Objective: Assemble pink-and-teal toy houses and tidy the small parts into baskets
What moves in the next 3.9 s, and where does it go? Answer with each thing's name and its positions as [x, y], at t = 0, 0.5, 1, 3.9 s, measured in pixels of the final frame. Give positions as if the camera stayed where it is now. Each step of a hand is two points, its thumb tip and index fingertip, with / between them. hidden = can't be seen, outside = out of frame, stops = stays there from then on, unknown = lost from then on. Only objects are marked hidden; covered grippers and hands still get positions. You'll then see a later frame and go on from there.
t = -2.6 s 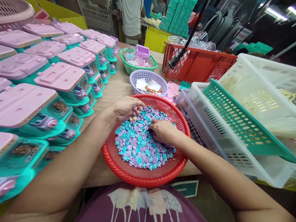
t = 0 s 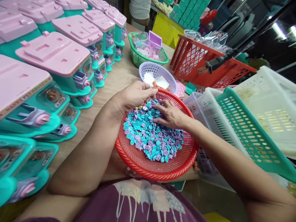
red round basket of teal and purple parts: [157, 134] [157, 137] [156, 137] [159, 141]
left hand: [158, 90]/[156, 98] [155, 89]/[152, 96] [154, 91]/[152, 96] [159, 83]/[155, 94]
right hand: [154, 121]/[153, 107] [141, 118]/[140, 109] [173, 127]/[169, 121] [164, 98]/[162, 98]

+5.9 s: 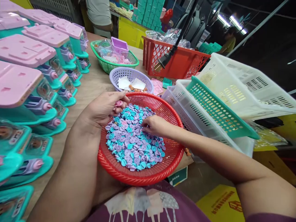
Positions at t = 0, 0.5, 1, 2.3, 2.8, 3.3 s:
right hand: [144, 130]/[144, 129] [148, 130]/[150, 130] [123, 96]/[124, 98] [145, 135]/[144, 134] [128, 104]/[128, 103] [144, 159]/[135, 154]

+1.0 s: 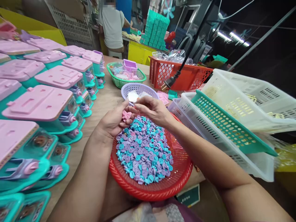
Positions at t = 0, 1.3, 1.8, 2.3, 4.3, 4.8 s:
red round basket of teal and purple parts: [150, 153] [149, 150] hidden hidden [148, 146] [149, 145]
bunch of small pink plastic parts: [126, 116] [127, 116] hidden hidden [123, 114] [119, 126]
left hand: [130, 99]/[134, 110] [132, 106]/[135, 110] unknown
right hand: [133, 111]/[134, 112] [152, 146]/[150, 145] [137, 117]/[137, 116] [152, 171]/[143, 166] [167, 152]/[168, 153] [167, 149]/[166, 149]

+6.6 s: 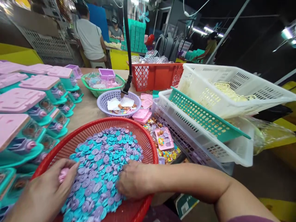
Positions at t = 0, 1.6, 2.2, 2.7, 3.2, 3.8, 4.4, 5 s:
red round basket of teal and purple parts: [96, 176] [99, 183] stops
bunch of small pink plastic parts: [64, 175] [63, 181] [52, 178] [53, 180] [51, 183] [46, 182] stops
small tan plastic piece: hidden hidden hidden hidden hidden [59, 202] [59, 202] [58, 210]
left hand: [76, 163]/[76, 168] [71, 156]/[81, 163] [61, 157]/[64, 162] [61, 159]/[65, 163] [60, 160]/[63, 164] [53, 161]/[58, 165] [54, 161]/[58, 165] [55, 159]/[61, 164]
right hand: [123, 190]/[126, 188] [98, 166]/[103, 161] [81, 184]/[78, 176] [118, 181]/[120, 174] [107, 202]/[105, 199] [128, 199]/[123, 200] [83, 181]/[87, 178] [90, 196]/[86, 194]

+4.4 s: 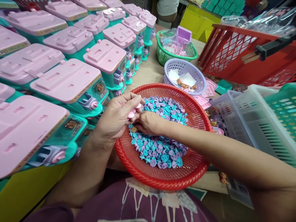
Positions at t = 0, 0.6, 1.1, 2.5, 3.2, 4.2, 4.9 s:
bunch of small pink plastic parts: [135, 111] [135, 112] [135, 111] [132, 109] [127, 106] [128, 105] [137, 108]
small tan plastic piece: [134, 129] [137, 135] hidden hidden hidden hidden hidden
left hand: [145, 98]/[144, 103] [146, 97]/[146, 103] [146, 97]/[145, 104] [134, 88]/[138, 94] [130, 93]/[134, 96] [130, 93]/[138, 95] [142, 100]/[149, 99]
right hand: [137, 125]/[137, 124] [139, 138]/[136, 134] unknown

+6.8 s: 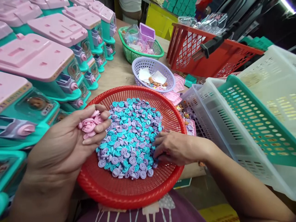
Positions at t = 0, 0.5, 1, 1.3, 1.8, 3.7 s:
bunch of small pink plastic parts: [91, 123] [91, 123] [88, 123] [87, 119] [86, 119] [78, 119]
left hand: [97, 113]/[103, 111] [96, 112]/[102, 111] [95, 111]/[100, 111] [93, 109]/[98, 107] [89, 106]/[96, 103] [80, 102]/[85, 102]
right hand: [160, 159]/[158, 161] [132, 134]/[126, 120] [159, 141]/[162, 144] [132, 109]/[132, 103] [118, 119]/[117, 113] [160, 143]/[163, 140]

